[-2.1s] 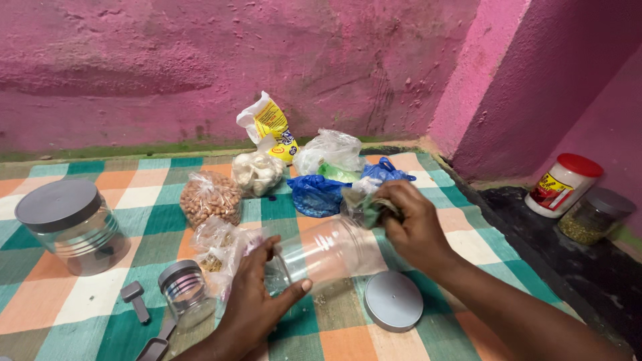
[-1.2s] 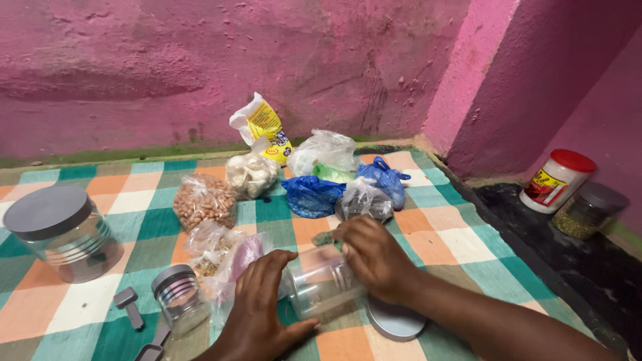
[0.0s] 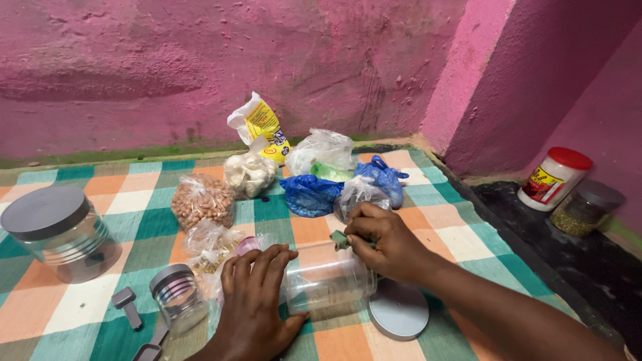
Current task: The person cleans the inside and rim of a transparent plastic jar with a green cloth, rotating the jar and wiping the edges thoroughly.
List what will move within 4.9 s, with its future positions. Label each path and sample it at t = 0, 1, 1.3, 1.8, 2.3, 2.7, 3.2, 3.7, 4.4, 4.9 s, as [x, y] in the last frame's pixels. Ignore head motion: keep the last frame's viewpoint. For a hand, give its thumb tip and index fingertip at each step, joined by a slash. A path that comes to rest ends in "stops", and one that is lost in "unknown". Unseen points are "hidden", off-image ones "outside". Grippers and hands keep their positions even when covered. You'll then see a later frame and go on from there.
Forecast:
clear plastic jar without lid: [325, 280] [326, 280] [315, 296] [324, 294] [310, 293] [313, 297] [308, 298] [304, 293] [301, 291] [306, 296]
green cloth: [342, 240] [391, 268] [369, 272] [354, 262] [365, 276] [383, 279] [339, 260] [348, 263] [354, 270] [347, 281]
left hand: [304, 319]/[293, 247] [317, 340]/[290, 273] [320, 345]/[289, 246] [338, 348]/[294, 251] [317, 338]/[280, 246] [312, 340]/[282, 245] [309, 332]/[286, 251] [293, 320]/[285, 247] [283, 310]/[289, 249] [300, 331]/[285, 246]
right hand: [351, 241]/[350, 239] [356, 246]/[350, 240] [359, 284]/[349, 270] [341, 291]/[353, 283] [350, 275]/[360, 266] [357, 256]/[363, 245] [345, 298]/[331, 265] [351, 266]/[337, 258] [349, 258]/[342, 252] [339, 273]/[336, 259]

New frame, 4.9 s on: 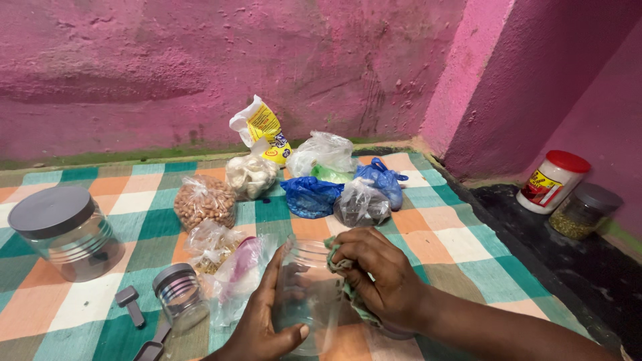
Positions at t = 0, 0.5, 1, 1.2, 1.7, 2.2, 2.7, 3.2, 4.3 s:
green cloth: [348, 279] [354, 276] [360, 281] [360, 284] [359, 294] [361, 290] [365, 286] [360, 288] [371, 284]
left hand: [302, 329]/[287, 246] [299, 325]/[291, 252] [289, 306]/[292, 252] [309, 322]/[289, 249] [320, 331]/[279, 245] [318, 327]/[278, 245] [313, 324]/[283, 246] [321, 337]/[281, 242] [275, 307]/[304, 258]
right hand: [341, 271]/[337, 257] [352, 268]/[343, 250] [349, 258]/[341, 250] [347, 261]/[341, 254] [350, 269]/[342, 263] [345, 268]/[347, 260] [345, 264]/[348, 256] [341, 274]/[345, 263] [345, 261]/[348, 254]

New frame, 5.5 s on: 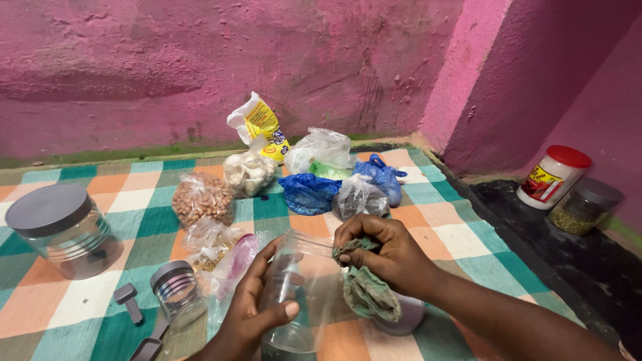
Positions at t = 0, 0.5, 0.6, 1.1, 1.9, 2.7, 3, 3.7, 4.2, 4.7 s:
clear plastic jar without lid: [299, 293] [290, 295] [297, 299] [299, 275] [305, 286] [309, 285] [305, 291] [292, 279] [296, 278] [302, 279]
green cloth: [366, 283] [365, 277] [360, 275] [329, 265] hidden hidden [326, 286] [316, 276] [316, 262] [316, 247]
loose grey jar lid: [400, 313] [400, 313] [400, 313] [400, 313] [400, 313] [400, 313] [389, 313] [384, 326] [383, 333] [378, 317]
left hand: [292, 307]/[280, 244] [255, 289]/[298, 253] [256, 297]/[303, 260] [274, 270]/[282, 246] [285, 286]/[284, 246] [283, 283]/[288, 249] [282, 286]/[289, 250] [262, 267]/[287, 249] [266, 267]/[288, 248] [274, 269]/[291, 248]
right hand: [343, 259]/[344, 248] [345, 254]/[344, 250] [341, 253]/[342, 245] [333, 284]/[321, 258] [316, 338]/[293, 320] outside/[296, 352] [326, 302]/[312, 284] [322, 318]/[304, 296] [327, 334]/[298, 282] [327, 299]/[306, 241]

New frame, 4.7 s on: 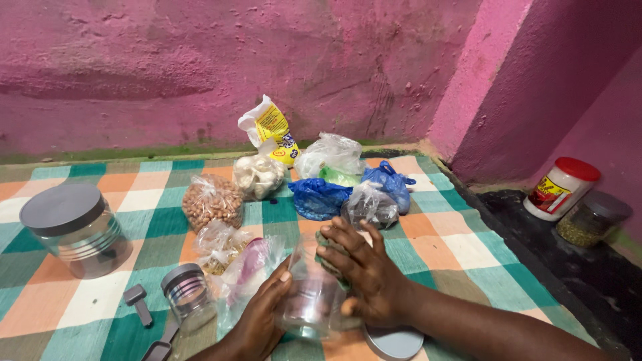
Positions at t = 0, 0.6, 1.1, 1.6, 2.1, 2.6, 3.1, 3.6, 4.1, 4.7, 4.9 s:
green cloth: [331, 256] [337, 275] [340, 260] [343, 243] [327, 307] [348, 246] [342, 252] [325, 249] [316, 272] [317, 283] [328, 250]
left hand: [286, 275]/[302, 253] [288, 274]/[301, 254] [286, 274]/[303, 254] [290, 280]/[309, 257] [290, 277]/[307, 256] [293, 279]/[307, 254] [309, 307]/[298, 249] [282, 273]/[302, 252] [284, 274]/[303, 253] [286, 274]/[304, 253] [282, 270]/[302, 254]
right hand: [342, 310]/[320, 249] [330, 325]/[307, 304] [326, 341]/[312, 287] [350, 297]/[332, 233] [335, 355]/[307, 326] [359, 278]/[343, 231] [344, 299]/[332, 252] [332, 305]/[319, 268] [334, 316]/[315, 300] [334, 321]/[313, 306] [338, 282]/[321, 254]

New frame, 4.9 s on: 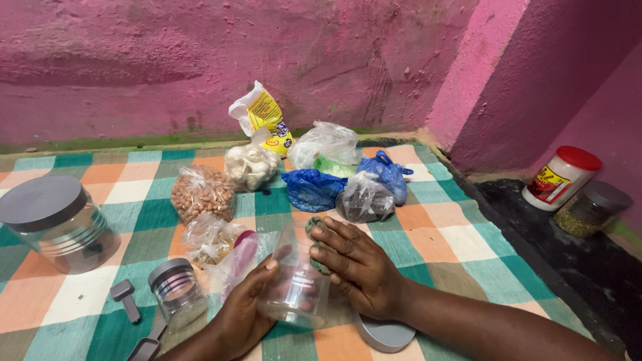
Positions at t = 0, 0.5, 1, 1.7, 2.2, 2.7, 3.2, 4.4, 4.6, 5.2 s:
clear plastic jar without lid: [297, 274] [296, 276] [297, 274] [308, 283] [303, 276] [303, 278] [306, 284] [301, 272] stops
green cloth: [318, 247] [313, 248] [315, 277] [332, 271] [329, 242] [313, 244] [345, 243] [310, 283] [320, 248] [313, 259]
left hand: [271, 266]/[293, 249] [270, 267]/[294, 248] [269, 265]/[294, 249] [289, 286]/[292, 250] [278, 270]/[288, 245] [283, 273]/[288, 244] [291, 298]/[289, 246] [281, 281]/[285, 239] stops
right hand: [328, 280]/[311, 251] [322, 301]/[305, 271] [321, 333]/[295, 310] [329, 337]/[298, 312] [337, 267]/[321, 229] [329, 295]/[308, 262] [345, 259]/[346, 234] [320, 339]/[307, 324] [337, 278]/[321, 244] [329, 294]/[313, 258]

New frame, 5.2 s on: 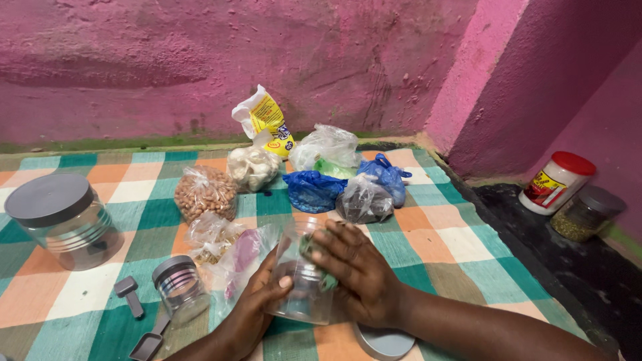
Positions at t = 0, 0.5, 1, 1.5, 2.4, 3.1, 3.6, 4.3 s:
green cloth: [316, 256] [317, 281] [340, 246] [335, 236] [334, 243] [319, 249] [324, 252] [318, 256]
left hand: [287, 279]/[289, 242] [286, 281]/[293, 243] [294, 304]/[293, 245] [258, 270]/[287, 242] [279, 280]/[294, 246] [270, 258]/[296, 248] [277, 260]/[297, 249] [272, 256]/[294, 247]
right hand: [331, 290]/[317, 255] [323, 320]/[307, 289] [353, 266]/[338, 238] [351, 258]/[333, 228] [350, 260]/[333, 230] [324, 292]/[318, 253] [333, 284]/[322, 247] [332, 289]/[317, 249]

